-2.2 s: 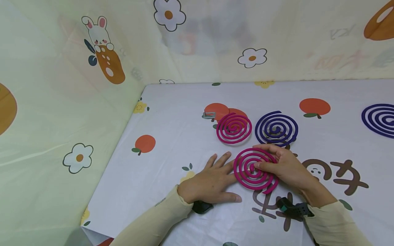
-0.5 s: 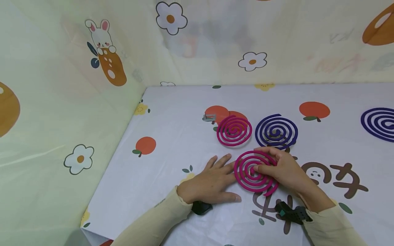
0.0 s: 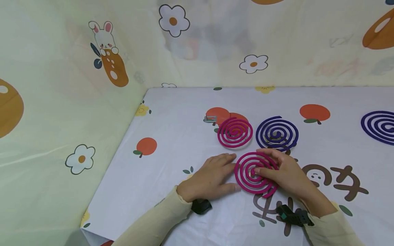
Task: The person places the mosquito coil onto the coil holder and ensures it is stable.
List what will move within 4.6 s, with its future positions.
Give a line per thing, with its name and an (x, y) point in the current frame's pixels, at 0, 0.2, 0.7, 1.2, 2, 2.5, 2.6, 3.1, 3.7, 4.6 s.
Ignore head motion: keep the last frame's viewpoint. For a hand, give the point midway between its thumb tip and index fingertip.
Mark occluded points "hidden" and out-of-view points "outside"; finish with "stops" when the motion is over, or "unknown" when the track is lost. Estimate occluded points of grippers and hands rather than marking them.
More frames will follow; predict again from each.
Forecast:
pink mosquito coil: (257, 174) (257, 173) (257, 174) (254, 175) (252, 174) (247, 173) (246, 172) (238, 167) (234, 165) (231, 166)
small metal coil holder: (256, 174) (256, 174) (256, 174) (256, 176) (253, 176) (248, 174) (246, 174) (240, 169) (235, 167) (232, 168)
left hand: (244, 175) (244, 172) (244, 171) (244, 172) (244, 172) (240, 170) (239, 170) (233, 164) (229, 162) (226, 164)
right hand: (258, 157) (260, 156) (261, 162) (259, 171) (258, 170) (254, 166) (253, 165) (246, 160) (241, 157) (236, 157)

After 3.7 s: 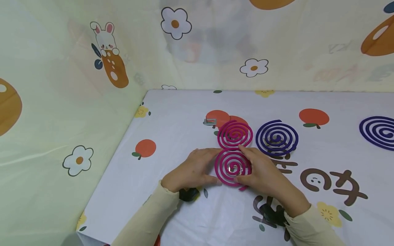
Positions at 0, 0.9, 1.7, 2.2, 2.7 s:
left hand: (228, 165) (226, 167) (225, 166) (226, 165) (223, 149)

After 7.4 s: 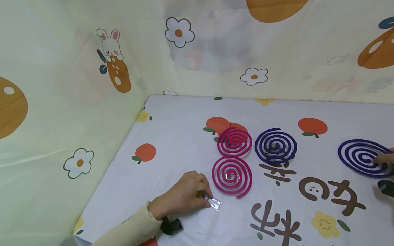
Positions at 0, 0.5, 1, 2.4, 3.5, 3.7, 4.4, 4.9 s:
small metal coil holder: (212, 202) (228, 215) (237, 221) (273, 210) (281, 191) (283, 189) (279, 189) (278, 188)
dark purple mosquito coil: hidden hidden (344, 166) (324, 177) (314, 182) (314, 182) (310, 182) (309, 182)
left hand: (217, 200) (232, 212) (241, 217) (272, 205) (282, 189) (282, 185) (281, 206) (282, 205)

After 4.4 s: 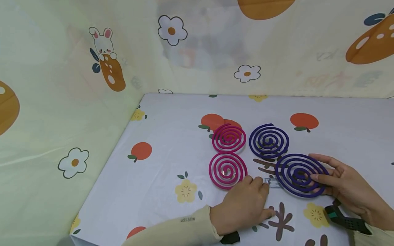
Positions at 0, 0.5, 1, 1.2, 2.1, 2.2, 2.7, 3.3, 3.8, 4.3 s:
dark purple mosquito coil: (302, 175) (301, 176) (297, 176) (296, 176) (289, 175) (288, 176) (284, 176) (283, 175) (281, 174) (279, 174)
right hand: (313, 163) (312, 163) (309, 164) (307, 164) (300, 164) (298, 164) (295, 164) (293, 163) (291, 163) (288, 163)

